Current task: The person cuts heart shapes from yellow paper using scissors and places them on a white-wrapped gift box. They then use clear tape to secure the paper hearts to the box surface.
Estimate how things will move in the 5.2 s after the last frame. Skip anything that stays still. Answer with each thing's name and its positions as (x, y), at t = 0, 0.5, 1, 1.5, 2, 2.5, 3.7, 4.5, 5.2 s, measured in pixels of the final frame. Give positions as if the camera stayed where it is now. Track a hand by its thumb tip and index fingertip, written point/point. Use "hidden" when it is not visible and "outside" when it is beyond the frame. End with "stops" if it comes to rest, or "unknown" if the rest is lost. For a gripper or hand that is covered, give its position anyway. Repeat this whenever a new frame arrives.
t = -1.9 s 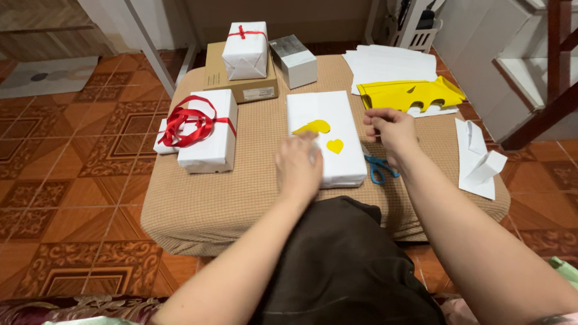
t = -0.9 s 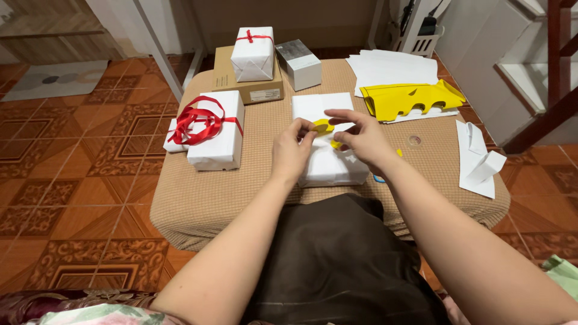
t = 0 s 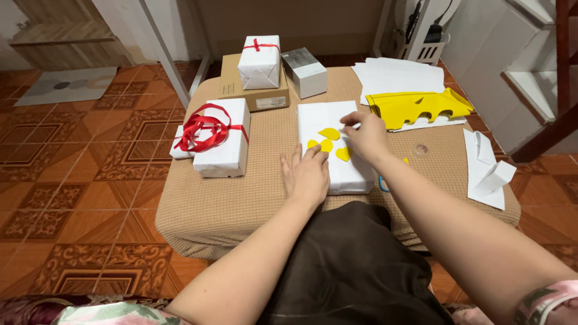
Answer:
medium yellow paper heart: (330, 134) (334, 127) (347, 116) (341, 129) stops
small roll of clear tape: (421, 149) (421, 149) (421, 149) (421, 149) (421, 149) (424, 148) (388, 134) (357, 131) (330, 135)
left hand: (326, 164)/(326, 155) (323, 142)/(323, 128) (342, 120)/(338, 117) (330, 128)/(333, 124) (336, 139)/(338, 133) (348, 136)/(354, 127) (380, 131)/(382, 125) (355, 126)/(355, 122) (330, 124)/(329, 124)
right hand: (344, 128)/(343, 121) (342, 133)/(346, 130) (352, 120)/(353, 121) (343, 128)/(351, 121) (377, 129)/(379, 127) (418, 153)/(423, 149) (393, 135)/(388, 138) (364, 132)/(359, 135) (342, 131)/(340, 127)

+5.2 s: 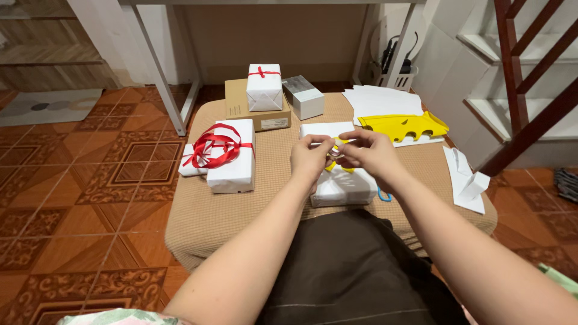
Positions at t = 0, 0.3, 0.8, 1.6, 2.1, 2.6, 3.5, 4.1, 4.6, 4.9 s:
small roll of clear tape: (335, 149) (341, 147) (343, 150) (344, 150) (352, 150) (351, 150) (355, 151) (352, 147) stops
left hand: (332, 140)/(330, 140) (335, 140)/(332, 141) (338, 142)/(334, 142) (334, 142)/(333, 140) (342, 143)/(342, 139) (340, 146)/(339, 141) (345, 147)/(343, 142) (336, 139)/(338, 138) (333, 142)/(331, 137) (340, 144)/(340, 146)
right hand: (344, 146)/(341, 142) (346, 145)/(346, 142) (350, 145)/(348, 146) (359, 144)/(356, 143) (358, 144)/(352, 147) (354, 146)/(349, 149) (357, 145)/(349, 147) (357, 141)/(348, 142) (350, 144)/(346, 144) (353, 145)/(351, 137)

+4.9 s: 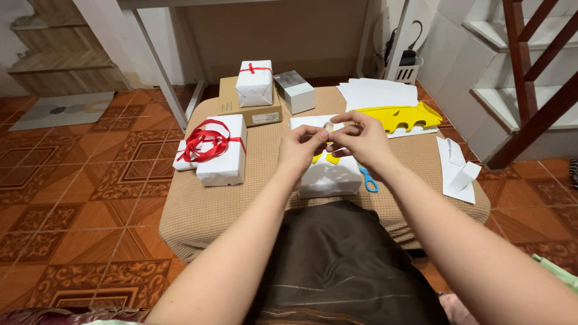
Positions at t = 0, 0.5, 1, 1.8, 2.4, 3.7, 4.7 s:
small roll of clear tape: (329, 131) (327, 135) (326, 137) (326, 139) (327, 140) (325, 142) hidden
left hand: (324, 133)/(325, 135) (323, 135)/(322, 138) (323, 134)/(321, 138) (326, 137)/(324, 142) (322, 138)/(322, 144) (324, 139)/(322, 143) (324, 146)/(323, 149)
right hand: (335, 132)/(334, 125) (334, 130)/(333, 132) (337, 129)/(334, 132) (335, 140)/(339, 138) (333, 140)/(338, 141) (329, 137)/(330, 139) (330, 142)/(332, 144)

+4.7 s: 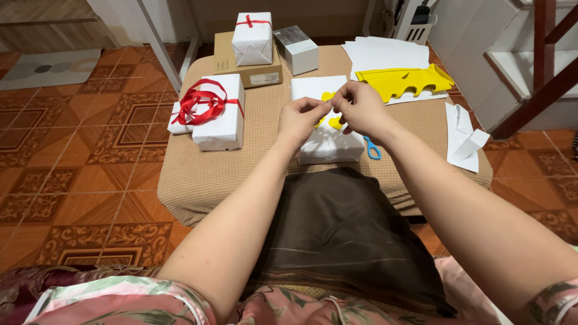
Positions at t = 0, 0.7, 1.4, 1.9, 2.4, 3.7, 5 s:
small roll of clear tape: hidden (328, 116) (342, 107) (345, 100) (355, 92) (335, 102) (349, 86)
blue-handled scissors: (371, 147) (371, 147) (371, 147) (371, 147) (371, 147) (384, 113) (342, 105)
left hand: (328, 106)/(326, 110) (328, 105)/(326, 116) (323, 93)/(321, 107) (328, 95)/(328, 101) (326, 89)/(330, 95) (305, 92)/(316, 96) (315, 79)/(333, 85)
right hand: (335, 101)/(337, 104) (345, 96)/(340, 105) (343, 113)/(348, 106) (346, 104)/(348, 98) (356, 91)/(362, 90) (383, 123)/(382, 128) (353, 108)/(335, 129)

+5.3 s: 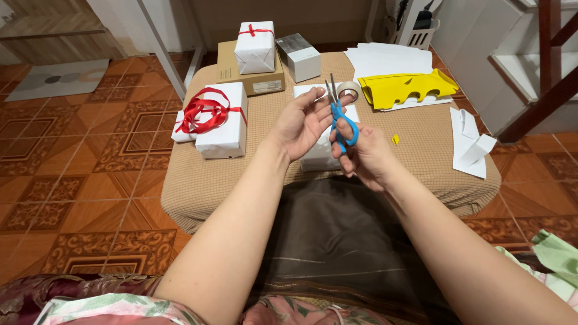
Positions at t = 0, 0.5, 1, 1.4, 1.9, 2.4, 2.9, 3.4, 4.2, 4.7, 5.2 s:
small roll of clear tape: (348, 93) (345, 98) (338, 96) (343, 107) (353, 105) (346, 109) (344, 122) (414, 130) hidden hidden hidden
blue-handled scissors: (338, 114) (337, 111) (382, 134) (377, 140) stops
short strip of clear tape: hidden (321, 93) (307, 94) hidden hidden hidden hidden hidden (341, 107) (344, 94) (364, 71)
left hand: (314, 88)/(333, 89) (313, 90)/(333, 94) (303, 93)/(313, 95) (314, 98)/(325, 102) (321, 98)/(333, 101) (333, 107)/(319, 102) (324, 112)/(299, 97) (301, 110)/(288, 98) (330, 115)/(340, 110) (322, 106)/(335, 99) (297, 109)/(296, 98)
right hand: (344, 121)/(335, 138) (343, 121)/(335, 137) (379, 148)/(391, 155) (383, 147)/(382, 143) (358, 108)/(357, 106) (348, 114)/(353, 105) (343, 127)/(351, 120) (409, 130)/(418, 126) (382, 115)/(382, 116) (349, 93)/(351, 95) (364, 95)/(369, 76)

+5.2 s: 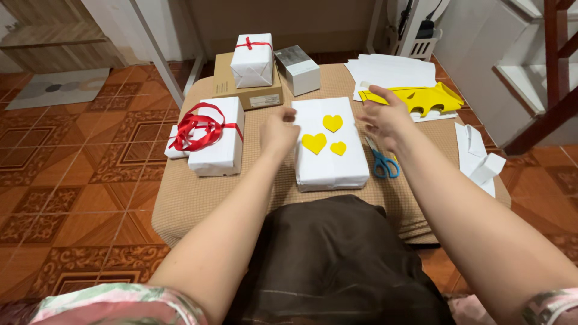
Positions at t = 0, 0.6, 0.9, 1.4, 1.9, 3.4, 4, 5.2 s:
large yellow paper heart: (314, 143) (314, 143) (316, 141) (310, 125) (313, 115) stops
medium yellow paper heart: (332, 123) (332, 123) (331, 121) (329, 131) (330, 140) stops
short strip of clear tape: (365, 86) (342, 78) (339, 74) (343, 76) (346, 81) (337, 92) (325, 102) (322, 111)
left hand: (296, 125)/(294, 114) (315, 139)/(318, 133) (307, 136)/(303, 122) (301, 124)/(301, 119) (303, 116)/(305, 107) (327, 134)/(322, 121) stops
right hand: (366, 110)/(370, 90) (334, 130)/(343, 80) (338, 129)/(340, 78) (344, 128)/(347, 81) (340, 131)/(349, 86) (340, 109)/(339, 94) (327, 100)/(330, 102) (324, 113)/(333, 115)

